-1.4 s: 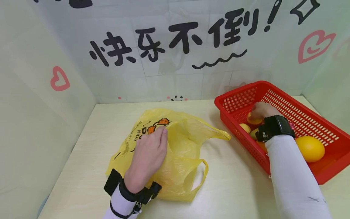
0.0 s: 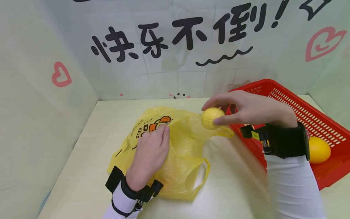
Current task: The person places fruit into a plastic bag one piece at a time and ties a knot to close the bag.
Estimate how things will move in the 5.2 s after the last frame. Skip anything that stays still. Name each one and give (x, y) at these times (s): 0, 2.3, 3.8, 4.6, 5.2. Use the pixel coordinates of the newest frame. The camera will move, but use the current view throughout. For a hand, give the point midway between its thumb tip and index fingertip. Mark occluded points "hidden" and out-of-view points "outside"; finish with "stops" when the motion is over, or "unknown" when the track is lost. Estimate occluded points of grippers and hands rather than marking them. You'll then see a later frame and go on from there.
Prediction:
right hand: (205, 117) (167, 147) (240, 117) (242, 129) (240, 125)

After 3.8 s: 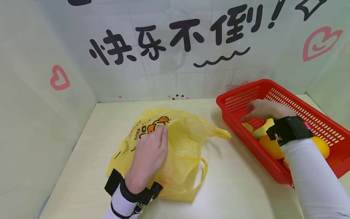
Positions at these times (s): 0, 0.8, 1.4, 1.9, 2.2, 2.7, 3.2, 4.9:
small yellow lemon: (247, 128) (249, 129) (247, 124) (248, 114) (242, 112) (214, 142) (187, 145) hidden
right hand: (238, 118) (241, 130) (238, 125) (240, 114) (234, 113) (206, 143) (182, 144) unknown

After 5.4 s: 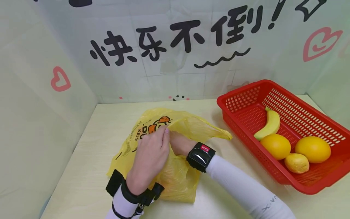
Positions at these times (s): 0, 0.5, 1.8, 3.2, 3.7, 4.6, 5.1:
yellow banana: (271, 125) (271, 125) (271, 125) (271, 125) (272, 122) (273, 117) (276, 103)

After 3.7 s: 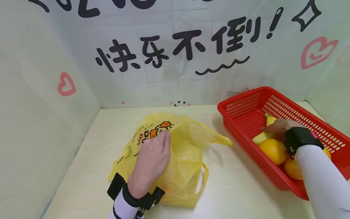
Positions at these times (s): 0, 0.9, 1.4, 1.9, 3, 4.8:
yellow banana: (271, 127) (272, 122) (274, 108) (256, 108) (204, 145) hidden

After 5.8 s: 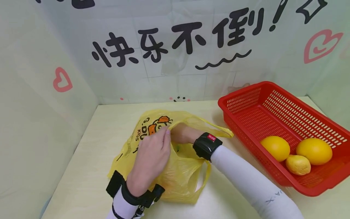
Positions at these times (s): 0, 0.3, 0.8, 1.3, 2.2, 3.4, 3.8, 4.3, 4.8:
orange: (275, 148) (275, 148) (275, 148) (275, 148) (275, 146) (273, 135) (271, 122) (245, 112) (212, 129)

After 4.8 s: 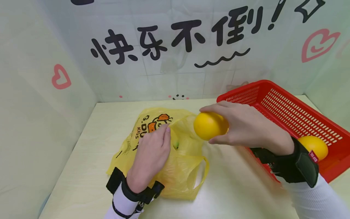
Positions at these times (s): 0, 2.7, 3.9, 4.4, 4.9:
right hand: (202, 126) (162, 142) (232, 112) (263, 117) (280, 126)

